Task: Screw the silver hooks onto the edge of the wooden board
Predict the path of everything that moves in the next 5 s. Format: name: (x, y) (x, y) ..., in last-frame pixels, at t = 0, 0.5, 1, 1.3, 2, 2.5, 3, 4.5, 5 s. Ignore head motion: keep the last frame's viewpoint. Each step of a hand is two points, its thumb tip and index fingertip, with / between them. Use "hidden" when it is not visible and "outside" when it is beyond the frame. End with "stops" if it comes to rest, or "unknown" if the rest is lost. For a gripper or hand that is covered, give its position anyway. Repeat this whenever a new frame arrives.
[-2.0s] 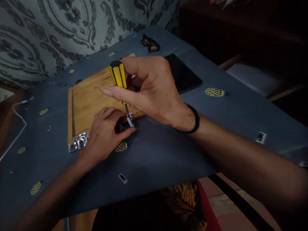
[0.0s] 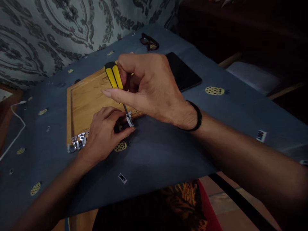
yellow and black screwdriver: (118, 88) (117, 91) (117, 88) (120, 81) (119, 90) (115, 93) (120, 78) (117, 94) (116, 97)
right hand: (90, 86)/(130, 90) (83, 89)/(119, 99) (76, 71)/(133, 89) (75, 50)/(135, 79) (78, 75)/(129, 91) (88, 98)/(125, 103) (78, 55)/(137, 80) (87, 91)/(125, 96) (88, 101)/(128, 98)

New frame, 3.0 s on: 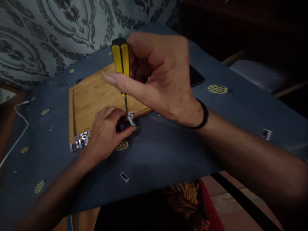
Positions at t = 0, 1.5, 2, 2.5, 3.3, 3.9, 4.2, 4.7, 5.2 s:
yellow and black screwdriver: (123, 76) (119, 92) (118, 95) (122, 80) (122, 78) (118, 86) (117, 90) (121, 87) (120, 88)
right hand: (81, 53)/(140, 78) (90, 89)/(128, 95) (91, 100)/(130, 96) unknown

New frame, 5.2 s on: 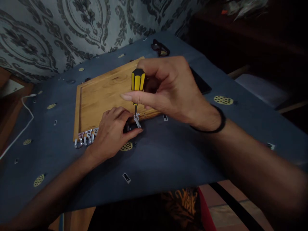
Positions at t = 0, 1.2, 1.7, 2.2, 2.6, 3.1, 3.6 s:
yellow and black screwdriver: (137, 91) (136, 89) (136, 97) (142, 84) (148, 72) (137, 89) (134, 92)
right hand: (111, 101)/(142, 96) (111, 91)/(136, 91) (110, 107)/(139, 103) unknown

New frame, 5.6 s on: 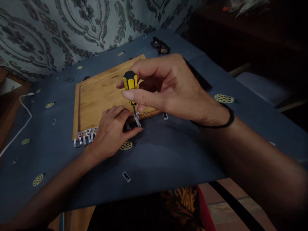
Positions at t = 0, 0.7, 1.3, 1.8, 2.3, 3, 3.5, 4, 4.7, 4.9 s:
yellow and black screwdriver: (132, 92) (146, 69) (144, 70) (152, 72) (183, 125) (183, 129) (184, 129) (181, 128) (120, 94) (119, 99)
left hand: (138, 126)/(134, 117) (138, 126)/(134, 118) (131, 126)/(125, 118) (82, 161)/(85, 152) (92, 156)/(91, 146) (133, 134)/(124, 121) (134, 131)/(125, 121) stops
right hand: (111, 102)/(139, 95) (122, 56)/(155, 78) (120, 57)/(155, 76) (131, 52)/(159, 71) (193, 108)/(191, 115) (188, 112)/(189, 122) (186, 114)/(188, 121) (189, 108)/(186, 116) (114, 81)/(121, 90) (113, 87)/(117, 94)

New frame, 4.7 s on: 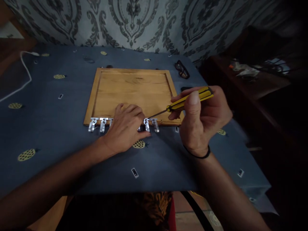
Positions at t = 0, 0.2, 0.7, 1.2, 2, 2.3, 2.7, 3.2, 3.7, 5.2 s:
yellow and black screwdriver: (183, 103) (175, 105) (172, 108) (170, 107) (176, 105) (174, 104) (172, 105) (206, 96) (210, 95) (177, 103)
right hand: (190, 92)/(181, 99) (181, 94)/(172, 100) (167, 99)/(170, 106) (162, 102)/(165, 106) (170, 96)/(175, 105) (163, 100)/(171, 105) (154, 107)/(161, 106) (196, 87)/(189, 97) (194, 89)/(189, 105) (161, 104)/(172, 115)

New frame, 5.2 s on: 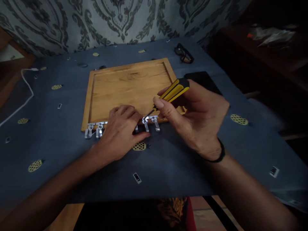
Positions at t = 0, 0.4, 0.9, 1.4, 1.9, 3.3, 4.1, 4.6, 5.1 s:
yellow and black screwdriver: (167, 98) (163, 102) (157, 101) (174, 97) (165, 99) hidden (180, 99) (189, 100) (150, 115)
left hand: (147, 131)/(142, 120) (147, 131)/(145, 118) (147, 132)/(142, 122) (148, 134)/(141, 121) (147, 132)/(141, 121) (147, 132)/(140, 124) (133, 120)/(130, 114) (100, 123)/(103, 117) (107, 129)/(106, 121)
right hand: (147, 102)/(167, 112) (140, 112)/(155, 106) (137, 105)/(155, 109) (162, 89)/(172, 107) (151, 97)/(166, 110) unknown

